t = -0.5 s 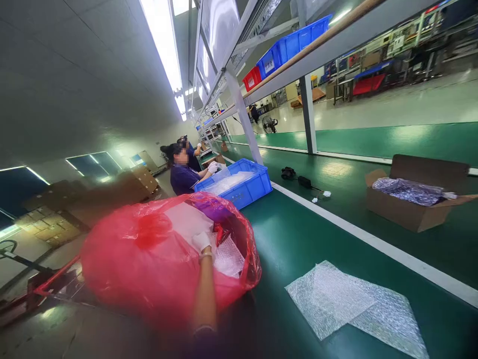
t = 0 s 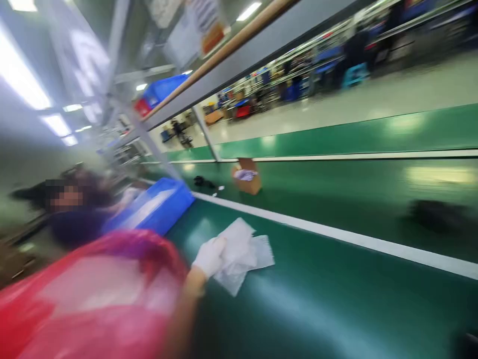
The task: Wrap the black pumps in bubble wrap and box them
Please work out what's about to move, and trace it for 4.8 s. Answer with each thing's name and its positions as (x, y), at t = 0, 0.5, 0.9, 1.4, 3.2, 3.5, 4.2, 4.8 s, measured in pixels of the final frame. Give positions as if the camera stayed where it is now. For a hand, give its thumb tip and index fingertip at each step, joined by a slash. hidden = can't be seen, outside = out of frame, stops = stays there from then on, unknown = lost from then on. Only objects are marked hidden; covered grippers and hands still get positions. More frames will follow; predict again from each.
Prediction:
bunch of bubble wrap pouches: (235, 247) (265, 252) stops
black pump with cable: (435, 215) (435, 215) (435, 215) (353, 203) outside outside outside outside
bubble wrap pouch: hidden hidden hidden hidden hidden hidden (327, 295) (402, 313)
bubble wrap pouch: hidden hidden hidden hidden hidden hidden (292, 276) (366, 259)

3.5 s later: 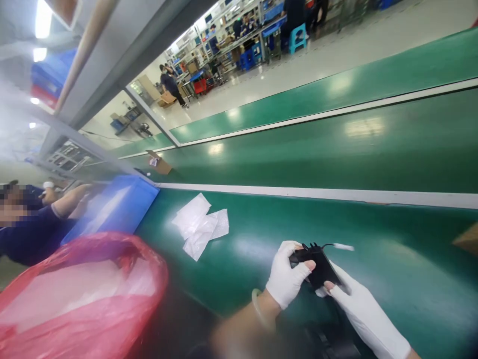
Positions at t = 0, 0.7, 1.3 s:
black pump with cable: (315, 267) (311, 280) (314, 278)
bubble wrap pouch: hidden (258, 237) (294, 233)
bubble wrap pouch: hidden (235, 232) (277, 204)
left hand: (313, 264)/(304, 254) (268, 245)/(269, 252) (293, 255)/(295, 260)
right hand: (324, 276)/(316, 256) (317, 288)/(308, 265) (324, 288)/(315, 271)

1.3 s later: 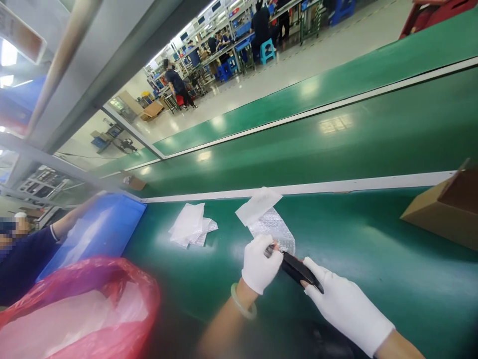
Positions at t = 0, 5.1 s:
black pump with cable: (297, 269) outside
bubble wrap pouch: (275, 229) outside
left hand: (276, 251)/(278, 255) outside
right hand: (309, 278)/(301, 263) outside

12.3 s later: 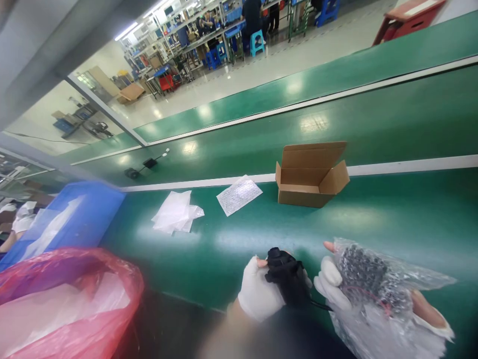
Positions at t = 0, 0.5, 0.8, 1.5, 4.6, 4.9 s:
black pump with cable: (288, 276) (286, 290) (282, 291) (281, 298) hidden hidden
bubble wrap pouch: (353, 282) (351, 286) (319, 282) (311, 277) (292, 171) (295, 177)
left hand: (263, 257)/(290, 256) (276, 290)/(286, 252) (293, 320)/(284, 261) (296, 333)/(289, 271) (295, 183)/(290, 162) (301, 183)/(292, 162)

